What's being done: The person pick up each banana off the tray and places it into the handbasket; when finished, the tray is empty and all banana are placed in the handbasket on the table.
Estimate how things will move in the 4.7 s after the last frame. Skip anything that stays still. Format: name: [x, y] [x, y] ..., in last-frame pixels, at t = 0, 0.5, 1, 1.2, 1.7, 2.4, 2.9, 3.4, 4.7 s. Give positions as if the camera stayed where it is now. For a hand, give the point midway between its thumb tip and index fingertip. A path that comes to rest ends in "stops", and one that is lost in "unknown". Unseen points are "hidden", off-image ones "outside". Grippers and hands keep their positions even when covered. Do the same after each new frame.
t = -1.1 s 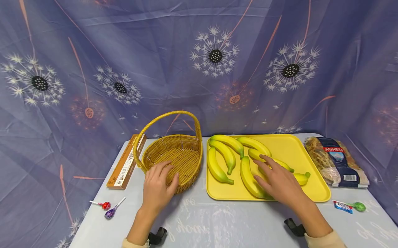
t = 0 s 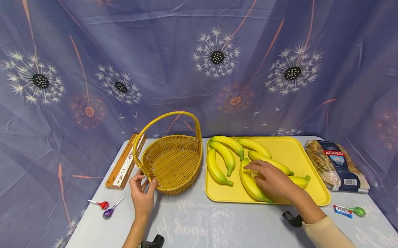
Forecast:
yellow banana: [249, 183] [250, 183] [245, 183] [244, 183] [242, 183] [237, 181] [229, 172] [211, 161] [169, 148]
right hand: [251, 175] [253, 177] [245, 174] [245, 174] [245, 176] [240, 175] [233, 167] [214, 158] [173, 149]

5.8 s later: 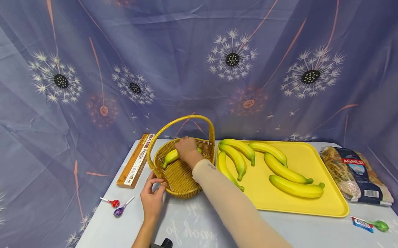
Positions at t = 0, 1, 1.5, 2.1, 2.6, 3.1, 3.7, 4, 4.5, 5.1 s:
yellow banana: [178, 153] [187, 159] stops
yellow banana: [225, 172] [225, 172] [225, 172] [234, 182] [232, 181] [230, 183] [229, 185] [227, 185] [229, 182] [224, 174]
right hand: [179, 152] [223, 160] [224, 167] [223, 173] [223, 172] [223, 173] [225, 174] [226, 176] [229, 173] [225, 164]

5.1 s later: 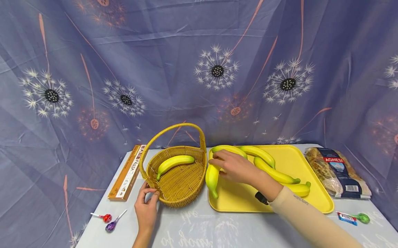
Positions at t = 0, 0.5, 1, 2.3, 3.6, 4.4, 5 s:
yellow banana: [213, 174] [189, 165] [175, 163] [173, 168] [178, 167] stops
yellow banana: [230, 155] [230, 155] [230, 155] [230, 155] [230, 155] [234, 161] [232, 172]
right hand: [215, 168] [192, 160] [178, 162] [173, 166] [209, 159] [236, 161] [235, 170]

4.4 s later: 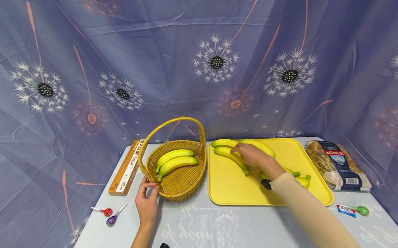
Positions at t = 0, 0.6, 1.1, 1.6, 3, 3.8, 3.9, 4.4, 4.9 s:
yellow banana: [234, 156] [232, 167] [230, 169] [229, 170] [222, 161] [184, 163] [181, 166] [178, 178] [180, 185]
right hand: [236, 156] [235, 165] [233, 168] [233, 169] [224, 164] [188, 164] [185, 166] [183, 176] [185, 183]

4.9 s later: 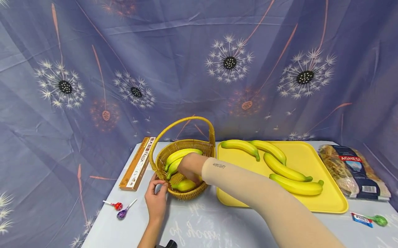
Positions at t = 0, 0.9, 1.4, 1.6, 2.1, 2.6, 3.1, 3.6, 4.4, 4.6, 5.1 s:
yellow banana: [242, 145] [242, 145] [242, 145] [242, 145] [242, 145] [243, 145] [242, 154] [241, 164] [239, 170] [238, 169] [236, 167]
right hand: [194, 182] [197, 185] [196, 173] [199, 166] [228, 141] [239, 147] [241, 151] [242, 159] [239, 168] stops

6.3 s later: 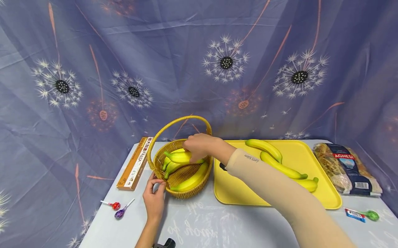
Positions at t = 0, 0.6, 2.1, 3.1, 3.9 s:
yellow banana: [186, 158] [180, 162] [180, 177] [185, 175] [185, 175]
right hand: [188, 160] [181, 163] [178, 179] [187, 166] [242, 152]

